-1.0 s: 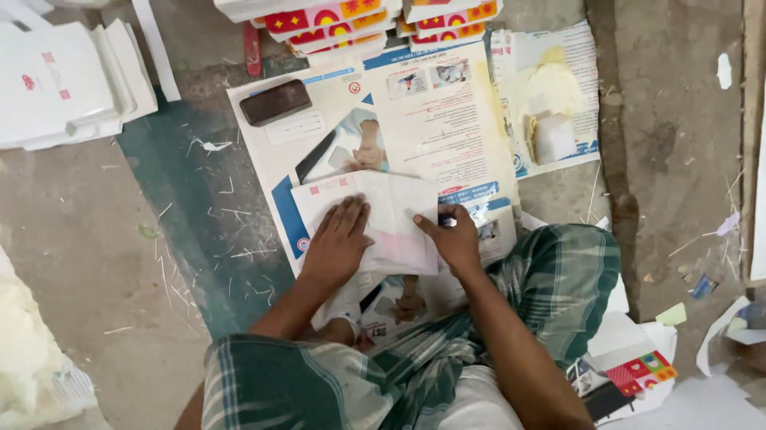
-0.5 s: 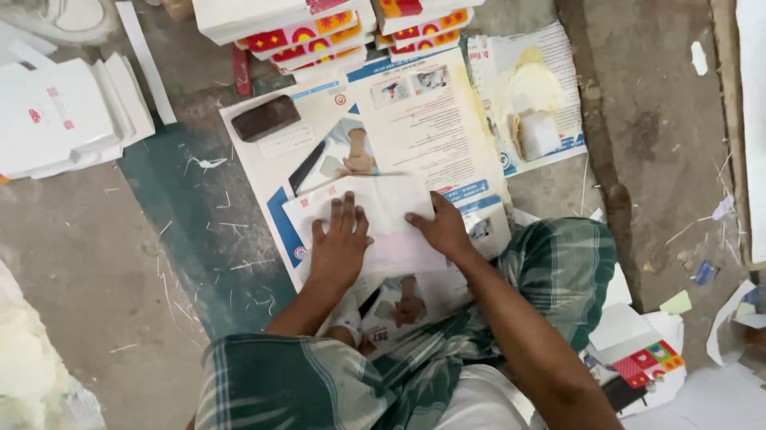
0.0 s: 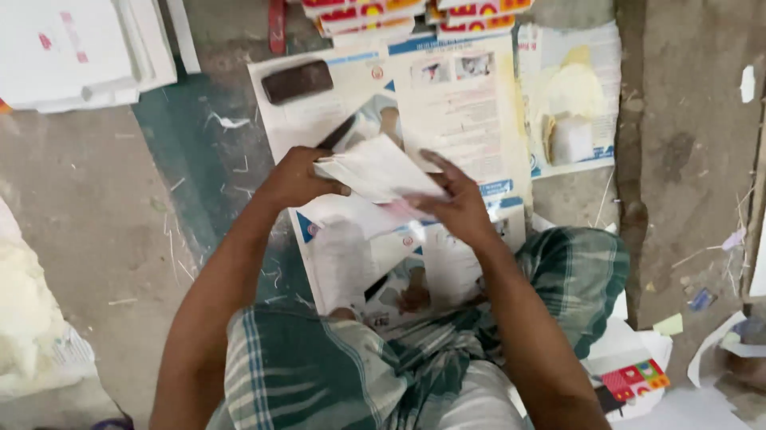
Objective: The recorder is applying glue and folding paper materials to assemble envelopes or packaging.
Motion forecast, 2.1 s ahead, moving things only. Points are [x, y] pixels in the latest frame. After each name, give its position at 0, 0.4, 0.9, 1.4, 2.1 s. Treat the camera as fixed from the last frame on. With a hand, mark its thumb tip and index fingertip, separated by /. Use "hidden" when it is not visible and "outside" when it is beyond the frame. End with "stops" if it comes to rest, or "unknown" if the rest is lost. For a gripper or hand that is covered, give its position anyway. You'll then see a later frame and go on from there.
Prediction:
stack of folded white and red paper envelopes: [378, 185] [359, 181] [346, 202] [354, 222] [358, 192]
left hand: [344, 192]/[342, 163] [294, 199]/[293, 157] [249, 202]/[293, 161] [270, 209]/[316, 179] [280, 206]/[320, 175]
right hand: [408, 203]/[408, 166] [422, 198]/[427, 154] [435, 192]/[400, 169] [408, 211]/[415, 165] [407, 190]/[416, 143]

